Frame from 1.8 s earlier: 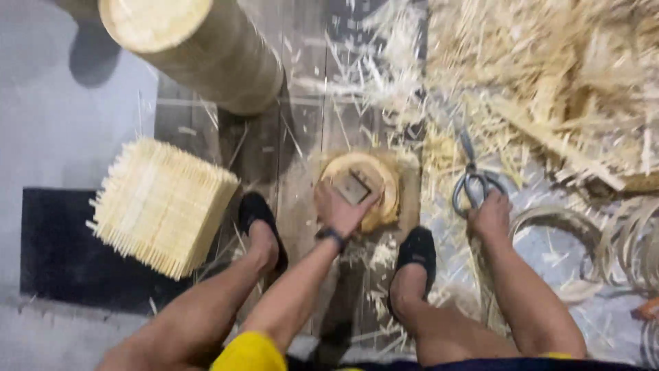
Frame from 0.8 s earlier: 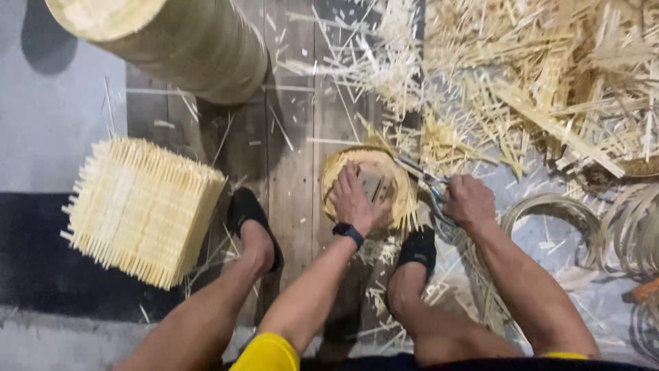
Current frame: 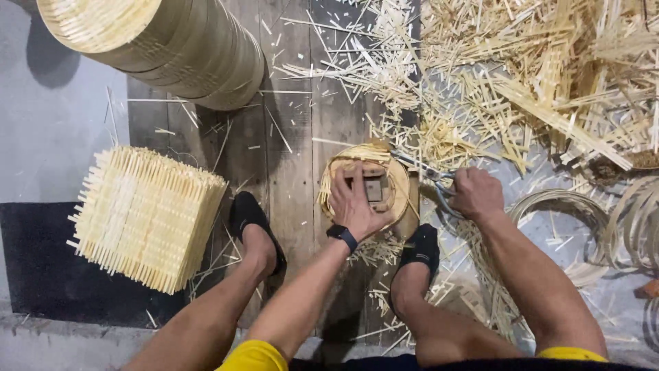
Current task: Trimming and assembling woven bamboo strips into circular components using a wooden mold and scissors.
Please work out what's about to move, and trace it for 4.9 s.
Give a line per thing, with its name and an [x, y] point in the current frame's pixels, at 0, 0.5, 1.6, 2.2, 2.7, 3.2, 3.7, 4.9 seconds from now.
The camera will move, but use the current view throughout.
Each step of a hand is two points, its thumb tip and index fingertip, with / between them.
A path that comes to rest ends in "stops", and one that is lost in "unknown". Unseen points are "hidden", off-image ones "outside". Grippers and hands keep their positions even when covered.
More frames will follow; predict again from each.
metal scissors: [432, 178] [436, 175] [424, 171] [425, 175] [420, 170] [420, 173] [424, 173] [482, 153]
left hand: [394, 217]/[369, 163] [377, 218]/[375, 165] [385, 205]/[361, 170] [371, 221]/[375, 180] [388, 198]/[352, 162] [383, 219]/[382, 167] [362, 222]/[390, 178] [362, 152]/[359, 139]
right hand: [453, 192]/[462, 182] [455, 184]/[467, 175] [443, 185]/[453, 173] [437, 189]/[457, 176] [424, 185]/[449, 166] [429, 185]/[449, 166] [437, 188]/[451, 174] [471, 180]/[513, 167]

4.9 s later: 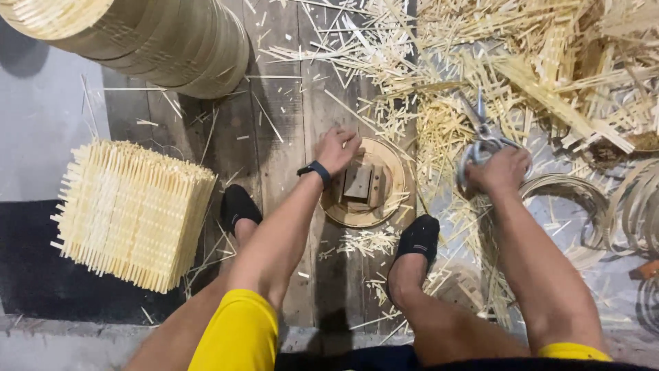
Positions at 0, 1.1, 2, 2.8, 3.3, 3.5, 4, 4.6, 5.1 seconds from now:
round wooden mold with handle: [362, 183] [368, 195] [356, 180] [365, 200] [363, 202] [411, 180] [471, 166] stops
round woven bamboo tray: [364, 182] [367, 198] [354, 185] [369, 200] [366, 202] [351, 193] [338, 178] outside outside
left hand: [358, 141]/[353, 127] [329, 183]/[328, 183] [327, 206]/[332, 206] [321, 174]/[335, 180] [323, 176]/[335, 184] [314, 160]/[322, 175] [375, 209]/[375, 195] [115, 20]/outside [106, 29]/[110, 0]
right hand: [470, 166]/[513, 152] [405, 206]/[416, 213] [390, 204]/[411, 189] [355, 210]/[358, 183] [358, 211]/[360, 187] [416, 177]/[427, 156] [463, 168]/[469, 142] [465, 169]/[474, 142] [465, 167]/[475, 141]

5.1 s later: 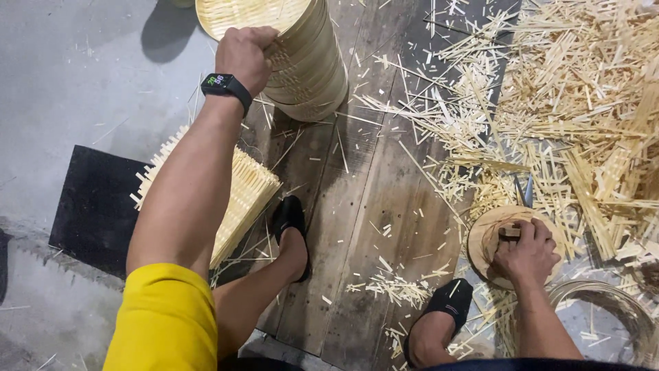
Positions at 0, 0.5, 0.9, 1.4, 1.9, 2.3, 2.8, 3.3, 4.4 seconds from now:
round wooden mold with handle: [514, 245] [500, 233] [426, 219] [423, 216] [417, 212] hidden hidden hidden hidden
round woven bamboo tray: [253, 12] [251, 28] stops
woven bamboo mat: hidden hidden hidden hidden [259, 177] [426, 223] [425, 205] [424, 213] [432, 214]
woven bamboo mat: [229, 196] [229, 196] [229, 196] [205, 184] [260, 171] [426, 220] [426, 200] [224, 160] [208, 199]
left hand: [266, 48]/[278, 30] [326, 105]/[335, 79] [386, 208]/[387, 202] [252, 219]/[229, 198] [283, 194]/[283, 192] [417, 275]/[423, 267] [394, 257]/[408, 242] [226, 222]/[234, 199] [383, 213]/[374, 205]
right hand: [506, 243]/[521, 222] [503, 235]/[522, 215] [465, 227]/[455, 220] [454, 231]/[441, 232] [486, 229]/[484, 225] [462, 236]/[466, 231] [493, 230]/[476, 235] [466, 238]/[466, 236] [551, 273]/[573, 276]

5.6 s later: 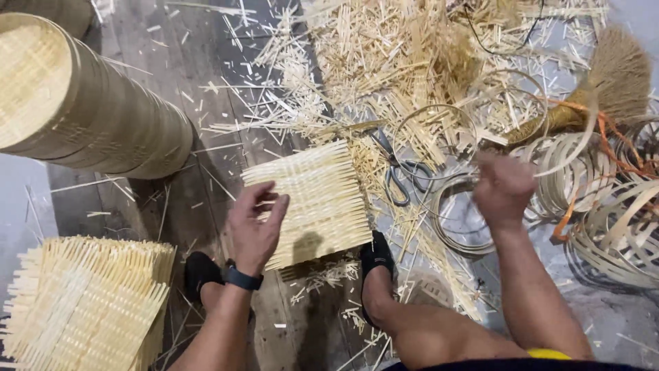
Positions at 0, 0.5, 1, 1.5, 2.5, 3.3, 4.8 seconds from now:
woven bamboo mat: [309, 204] [309, 204] [309, 204] [309, 204] [309, 204] [309, 204] [307, 190]
bamboo hoop: [535, 126] [349, 236] [339, 291] [293, 227] [306, 214] [310, 210] [308, 200]
thin bamboo hoop: [505, 106] [440, 136] stops
left hand: [284, 196]/[270, 179] [282, 200]/[297, 199] [247, 197]/[272, 243] [199, 205]/[216, 211] [263, 225]/[259, 222] [270, 223]/[262, 220] [285, 172]/[290, 168]
right hand: [485, 156]/[483, 158] [322, 218]/[317, 177] [281, 245]/[279, 243] [344, 157]/[332, 179] [342, 197]/[345, 185] [344, 193]/[348, 186] [295, 215]/[288, 195]

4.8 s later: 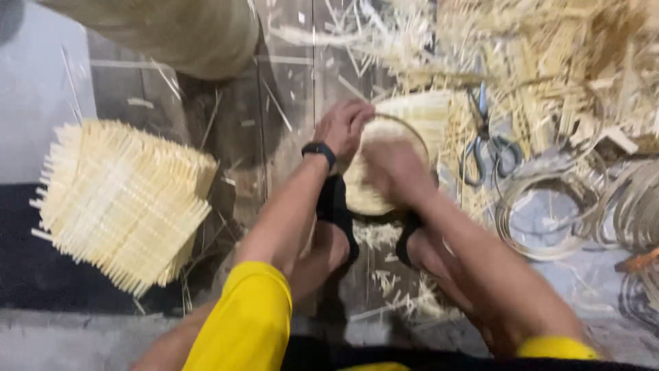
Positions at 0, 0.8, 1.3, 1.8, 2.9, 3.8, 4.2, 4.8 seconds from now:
metal scissors: [484, 139] [484, 139] [484, 139] [480, 152] [446, 191] [439, 185] [443, 181] [439, 174]
round wooden mold with handle: hidden hidden [356, 178] [361, 184] [380, 185] stops
woven bamboo mat: [389, 153] [390, 171] [375, 191] [379, 192] [390, 194] [390, 200] [389, 197] [385, 194]
bamboo hoop: [381, 163] [380, 158] [358, 179] [363, 185] [380, 186] stops
left hand: [365, 120]/[371, 116] [386, 138]/[376, 113] [329, 213]/[337, 194] [386, 208]/[362, 158] [388, 209]/[393, 161] [414, 205]/[402, 173] [409, 194]/[383, 164] [397, 214]/[395, 171]
right hand: [365, 179]/[364, 152] [521, 127]/[523, 130] [458, 181]/[454, 182] [468, 185]/[499, 168] [439, 212]/[461, 204] [435, 196]/[464, 192] [442, 192]/[466, 185] [451, 181]/[466, 177]

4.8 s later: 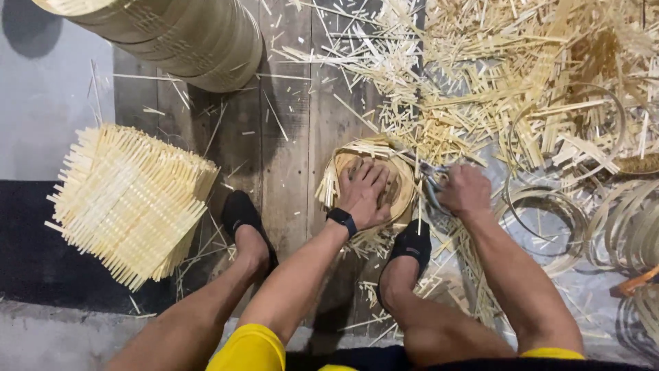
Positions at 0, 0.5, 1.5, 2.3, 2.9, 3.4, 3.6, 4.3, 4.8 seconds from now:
metal scissors: [429, 175] [431, 174] [429, 170] [425, 171] [426, 170] [414, 170] [424, 175] [467, 154] [467, 154]
round wooden mold with handle: [371, 183] [366, 184] [366, 184] [363, 187] [365, 188] [366, 193] [365, 193] [368, 200] [368, 200]
left hand: [386, 210]/[384, 170] [381, 222]/[391, 185] [386, 201]/[361, 159] [370, 214]/[387, 168] [382, 206]/[357, 156] [369, 221]/[379, 169] [358, 220]/[383, 172] [355, 146]/[353, 145] [372, 150]/[367, 149]
right hand: [440, 182]/[455, 179] [431, 192]/[456, 180] [438, 184]/[453, 167] [437, 182]/[450, 174] [444, 178]/[455, 171] [429, 186]/[450, 173] [444, 182]/[449, 177] [403, 184]/[408, 179] [408, 183]/[414, 183]

